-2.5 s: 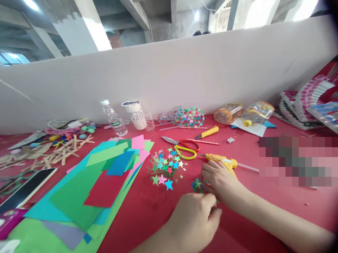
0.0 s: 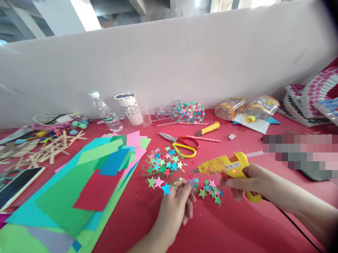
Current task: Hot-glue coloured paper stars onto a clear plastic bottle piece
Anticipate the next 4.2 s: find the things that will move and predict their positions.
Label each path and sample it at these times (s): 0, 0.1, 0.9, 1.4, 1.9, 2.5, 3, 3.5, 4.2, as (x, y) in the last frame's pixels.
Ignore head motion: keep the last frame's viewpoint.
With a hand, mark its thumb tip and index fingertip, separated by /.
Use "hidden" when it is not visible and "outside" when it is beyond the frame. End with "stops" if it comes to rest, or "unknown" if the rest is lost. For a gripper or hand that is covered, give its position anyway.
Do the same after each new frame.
yellow hot glue gun: (231, 167) (231, 167) (228, 176) (228, 176) (228, 175) (228, 176) (230, 171) (226, 159) (228, 163)
lilac paper star: (192, 183) (191, 181) (190, 181) (190, 181) (190, 181) (190, 181) (196, 185) (207, 197) (200, 208)
left hand: (191, 184)/(191, 190) (190, 183)/(190, 190) (190, 183)/(190, 192) (190, 183)/(190, 191) (190, 183)/(189, 192) (190, 183)/(189, 191) (194, 187)/(196, 199) (205, 196)/(207, 210) (195, 208)/(199, 221)
right hand: (225, 180)/(229, 188) (224, 182)/(224, 185) (218, 181)/(219, 187) (218, 182)/(226, 192) (217, 182)/(225, 190) (218, 182)/(222, 189) (220, 176)/(218, 181) (223, 160)/(232, 180) (203, 209)/(203, 214)

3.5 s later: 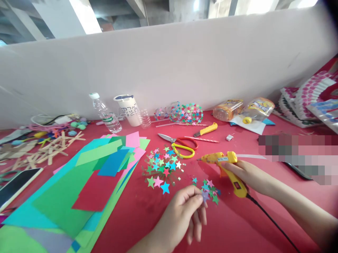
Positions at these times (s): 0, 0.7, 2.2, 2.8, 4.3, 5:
lilac paper star: (205, 196) (198, 207) (180, 183) (179, 181) (173, 181) (178, 186)
left hand: (203, 195)/(205, 208) (193, 207)/(197, 219) (169, 185)/(177, 181) (171, 182)/(178, 179) (165, 182)/(173, 184) (168, 186)/(176, 188)
right hand: (220, 160)/(230, 179) (201, 206)/(201, 212) (189, 181)/(185, 189) (186, 180)/(181, 183) (184, 178)/(177, 180) (188, 172)/(181, 170)

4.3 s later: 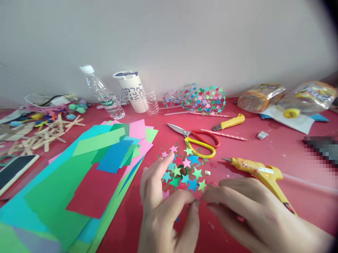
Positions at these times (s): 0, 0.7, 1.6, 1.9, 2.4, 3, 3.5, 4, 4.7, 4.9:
star-covered fringed plastic bottle piece: (184, 176) (190, 181) (187, 175) (186, 174) (178, 174) (188, 170) (192, 176) (194, 176) (194, 177) (185, 173)
lilac paper star: (198, 202) (203, 207) (204, 213) (200, 215) (211, 197) (220, 182) (225, 181) (229, 189) (241, 202) (215, 183)
left hand: (183, 199)/(196, 205) (187, 204)/(201, 212) (186, 200)/(199, 201) (180, 197)/(192, 194) (160, 167)/(162, 158) (200, 189)/(195, 172) (208, 193)/(201, 174) (205, 189)/(197, 173) (206, 191)/(199, 181) (199, 191)/(187, 179)
right hand: (219, 204)/(205, 203) (222, 192)/(212, 189) (208, 187)/(199, 161) (206, 192)/(197, 165) (211, 187)/(200, 168) (244, 168)/(231, 151) (227, 191)/(217, 174) (229, 192)/(221, 188) (235, 194)/(227, 188) (240, 211)/(235, 195)

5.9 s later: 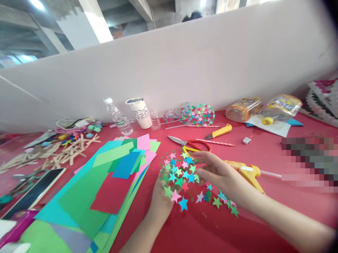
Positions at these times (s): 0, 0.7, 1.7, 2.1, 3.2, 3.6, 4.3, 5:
yellow hot glue gun: (246, 170) (246, 170) (246, 170) (246, 170) (246, 170) (247, 171) (262, 170) (251, 184)
small teal paper star: hidden hidden hidden (220, 207) (228, 216) (211, 200) (210, 194) (207, 191)
right hand: (196, 169)/(192, 157) (199, 162)/(192, 156) (213, 190)/(214, 194) (225, 188)/(227, 198) (227, 209)/(234, 220) (244, 178)/(266, 191) (252, 192)/(245, 186) (241, 193)/(247, 204)

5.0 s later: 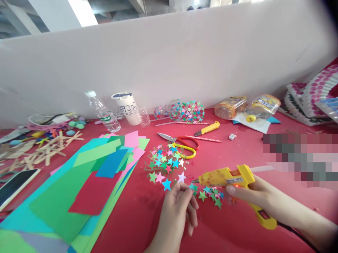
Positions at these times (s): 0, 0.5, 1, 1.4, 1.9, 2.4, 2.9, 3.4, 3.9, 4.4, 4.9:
yellow hot glue gun: (232, 178) (232, 181) (230, 182) (230, 182) (230, 182) (230, 182) (233, 179) (230, 160) (231, 163) stops
small teal paper star: (192, 187) (192, 188) (193, 188) (192, 188) (192, 188) (193, 188) (198, 194) (202, 195) (210, 209) (199, 213) (185, 195)
left hand: (193, 188)/(191, 196) (193, 188)/(191, 196) (194, 188)/(191, 196) (193, 188)/(192, 196) (193, 189)/(192, 195) (192, 189)/(192, 197) (199, 193)/(198, 203) (200, 195)/(202, 204) (205, 213)/(209, 221) (198, 218)/(199, 225) (168, 183)/(172, 172)
right hand: (223, 187)/(228, 196) (223, 190)/(233, 201) (221, 193)/(230, 199) (221, 191)/(229, 198) (221, 191)/(228, 197) (222, 190)/(227, 196) (223, 187)/(216, 184) (225, 169)/(238, 185) (217, 202)/(214, 205) (201, 210)/(201, 215) (183, 182)/(178, 186)

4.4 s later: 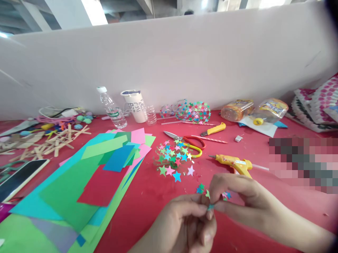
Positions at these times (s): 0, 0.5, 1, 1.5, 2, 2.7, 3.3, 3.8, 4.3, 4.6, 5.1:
star-covered fringed plastic bottle piece: (175, 159) (175, 159) (176, 158) (175, 158) (175, 158) (175, 158) (174, 157) (174, 160) (175, 164) (173, 162) (169, 166)
lilac paper star: (191, 171) hidden hidden hidden hidden hidden (183, 170) (184, 172) (183, 180) (177, 180) (173, 187)
small teal paper star: (211, 207) (196, 190) (185, 177) (185, 175) (185, 174) (182, 176) hidden hidden hidden (171, 170) (166, 182)
left hand: (210, 212)/(212, 218) (178, 178)/(183, 167) (176, 178)/(183, 171) (176, 178)/(182, 172) (177, 178)/(183, 173) (175, 177)/(183, 176) (173, 175)/(181, 174) (173, 177)/(179, 180) (172, 179)/(179, 184) (168, 173)/(174, 169) (148, 159)/(153, 150)
right hand: (213, 204)/(212, 209) (193, 177)/(189, 180) (192, 178)/(188, 179) (190, 174)/(187, 177) (190, 171)/(186, 173) (189, 170)/(186, 174) (193, 170)/(185, 169) (193, 169)/(185, 168) (188, 163)/(182, 148) (188, 165)/(182, 151) (188, 170)/(180, 156)

